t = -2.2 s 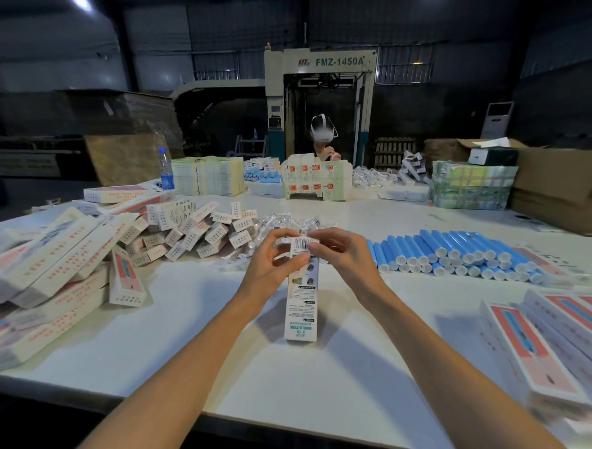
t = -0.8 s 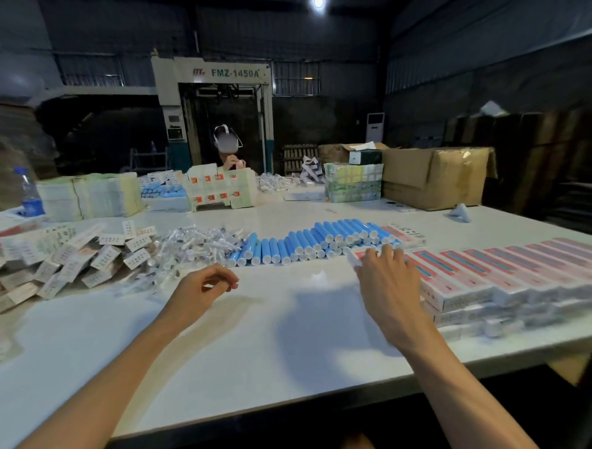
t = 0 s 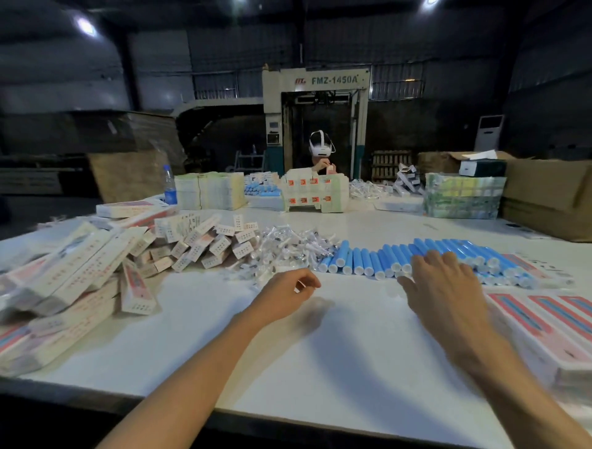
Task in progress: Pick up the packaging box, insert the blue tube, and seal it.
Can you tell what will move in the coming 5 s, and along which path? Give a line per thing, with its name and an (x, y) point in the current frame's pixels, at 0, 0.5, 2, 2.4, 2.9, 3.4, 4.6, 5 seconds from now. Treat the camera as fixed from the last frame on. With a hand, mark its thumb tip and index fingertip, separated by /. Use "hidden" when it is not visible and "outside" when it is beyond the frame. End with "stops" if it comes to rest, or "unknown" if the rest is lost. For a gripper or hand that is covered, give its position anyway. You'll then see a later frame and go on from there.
white and pink packaging box: (136, 288) (121, 280) (281, 256) (286, 258) (299, 267) (303, 271) (261, 263) (270, 263)
blue tube: hidden hidden hidden (401, 253) (344, 198) (328, 210) hidden hidden
left hand: (309, 290)/(317, 288) (157, 284)/(141, 264) (271, 252)/(287, 248) (287, 254)/(289, 252) (303, 265)/(298, 258) (310, 270)/(306, 260) (260, 256)/(256, 252) (271, 257)/(268, 251)
right hand: (400, 275)/(415, 268) (327, 298)/(333, 310) (384, 250)/(390, 250) (386, 265)/(389, 251) (343, 208)/(373, 175) (318, 217)/(335, 174) (297, 254)/(302, 246) (318, 249)/(312, 238)

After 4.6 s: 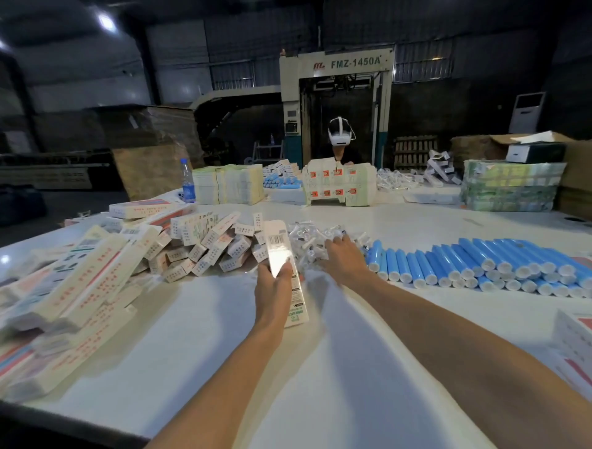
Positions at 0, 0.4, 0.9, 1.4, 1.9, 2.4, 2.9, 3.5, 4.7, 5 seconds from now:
white and pink packaging box: (286, 275) (297, 275) (310, 280) (335, 295) (340, 297) (341, 297) (339, 297) (344, 299) (361, 321) (362, 322)
small wrapped white brush head: hidden hidden hidden (385, 223) (348, 213) (348, 220) hidden hidden hidden hidden
left hand: (284, 262)/(279, 258) (296, 264)/(292, 256) (313, 272)/(311, 260) (345, 284)/(338, 268) (350, 284)/(345, 265) (351, 282)/(346, 266) (351, 283)/(336, 262) (351, 283)/(334, 237) (375, 304)/(363, 262) (375, 304)/(364, 262)
right hand: (323, 257)/(329, 248) (349, 252)/(341, 239) (383, 301)/(373, 284) (389, 225)/(380, 218) (351, 218)/(351, 193) (357, 218)/(362, 205) (354, 242)/(346, 232) (348, 273)/(350, 241) (383, 254)/(371, 248) (379, 253)/(369, 251)

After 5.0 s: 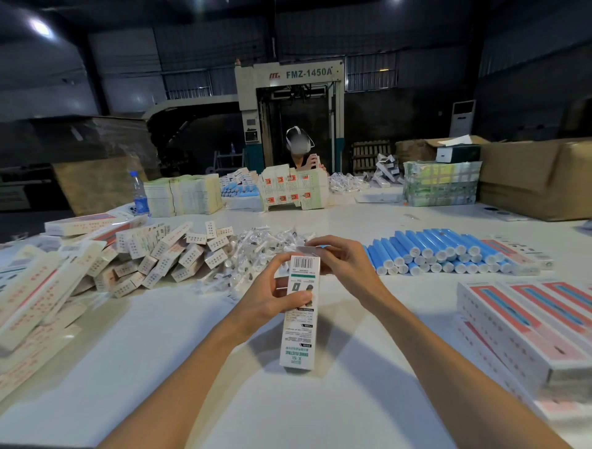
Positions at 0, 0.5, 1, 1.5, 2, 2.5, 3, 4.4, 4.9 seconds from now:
white and pink packaging box: (301, 311) (299, 311) (302, 314) (292, 302) (296, 303) (345, 288) (562, 226) outside hidden
left hand: (310, 293)/(302, 258) (311, 294)/(299, 255) (312, 296)/(300, 254) (302, 286)/(288, 249) (305, 285)/(288, 253) (334, 267)/(309, 238) (412, 316)/(419, 302) (466, 333)/(482, 328) (281, 301)/(284, 297)
right hand: (313, 248)/(305, 247) (312, 252)/(304, 251) (313, 257)/(304, 257) (300, 259)/(297, 248) (301, 259)/(296, 248) (338, 257)/(321, 266) (532, 222)/(543, 217) outside (286, 274)/(281, 279)

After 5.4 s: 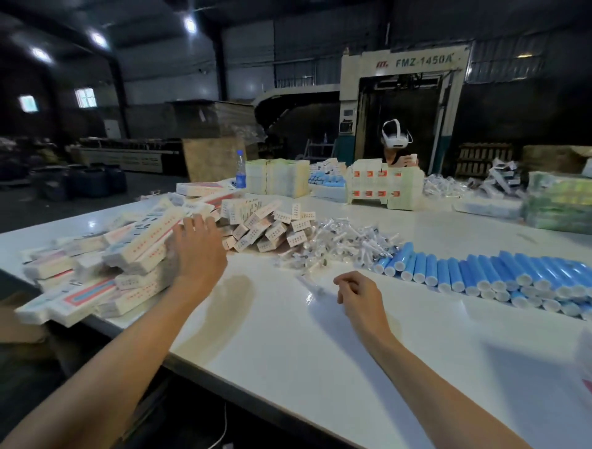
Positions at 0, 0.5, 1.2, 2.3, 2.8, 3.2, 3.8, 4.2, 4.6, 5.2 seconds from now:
white and pink packaging box: (159, 248) (142, 239) (311, 229) (354, 257) (353, 262) (341, 260) (341, 260) (303, 241) (288, 230) (323, 248)
blue tube: hidden hidden hidden (523, 270) (485, 242) (388, 170) (364, 211) hidden hidden hidden
left hand: (209, 249)/(204, 231) (194, 239)/(166, 212) (294, 194)/(297, 198) (361, 238)/(359, 239) (362, 257)/(359, 247) (360, 251)/(351, 238) (358, 245)/(353, 235) (299, 225)/(295, 223) (283, 223)/(279, 219) (330, 237)/(324, 232)
right hand: (346, 287)/(334, 284) (345, 287)/(333, 284) (348, 286)/(336, 283) (502, 269)/(513, 258) (492, 257)/(508, 247) (385, 167)/(408, 152) (356, 217)/(368, 187) (375, 230)/(371, 219) (326, 260)/(324, 255) (382, 250)/(379, 243)

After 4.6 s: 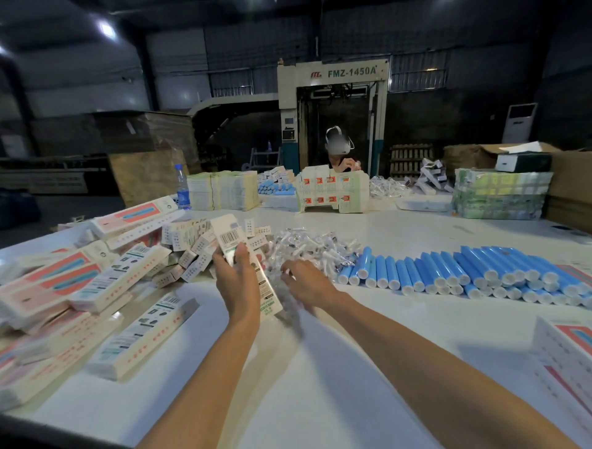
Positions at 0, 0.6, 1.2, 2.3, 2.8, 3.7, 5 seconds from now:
white and pink packaging box: (248, 268) (293, 277) (327, 297) (329, 298) (327, 300) (330, 302) (337, 322)
small wrapped white brush head: hidden (338, 257) (343, 217) (341, 221) hidden hidden hidden
left hand: (237, 246)/(233, 242) (292, 255)/(285, 250) (339, 277)/(324, 265) (344, 275)/(331, 260) (341, 273)/(327, 259) (340, 273)/(327, 247) (353, 288)/(339, 257)
right hand: (289, 278)/(285, 272) (345, 261)/(341, 254) (340, 217)/(344, 202) (344, 199)/(340, 195) (328, 239)/(324, 244) (342, 264)/(336, 252) (355, 254)/(356, 256)

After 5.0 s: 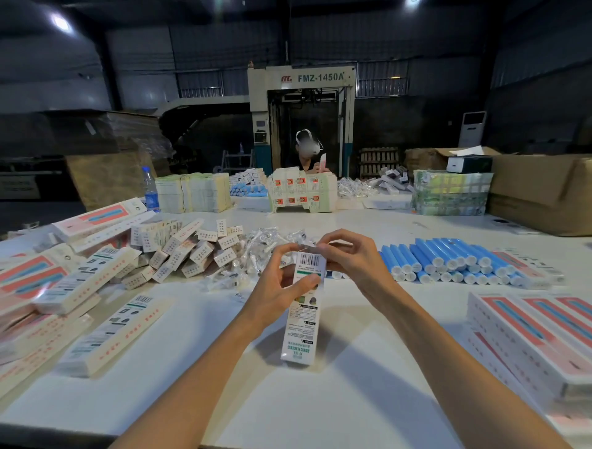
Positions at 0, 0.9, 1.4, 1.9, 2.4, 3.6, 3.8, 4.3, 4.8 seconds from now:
white and pink packaging box: (303, 307) (299, 312) (297, 318) (297, 316) (305, 312) (312, 298) (333, 284) (576, 234) outside
left hand: (317, 276)/(304, 249) (318, 284)/(301, 251) (317, 286)/(310, 261) (314, 282)/(304, 255) (320, 290)/(307, 252) (318, 271)/(300, 247) (329, 256)/(312, 233) (435, 321)/(445, 304) (484, 337)/(496, 328)
right hand: (318, 245)/(319, 248) (321, 262)/(324, 264) (321, 265)/(324, 267) (316, 263)/(314, 261) (320, 254)/(316, 255) (320, 253)/(309, 257) (341, 258)/(316, 262) (578, 243)/(581, 234) outside

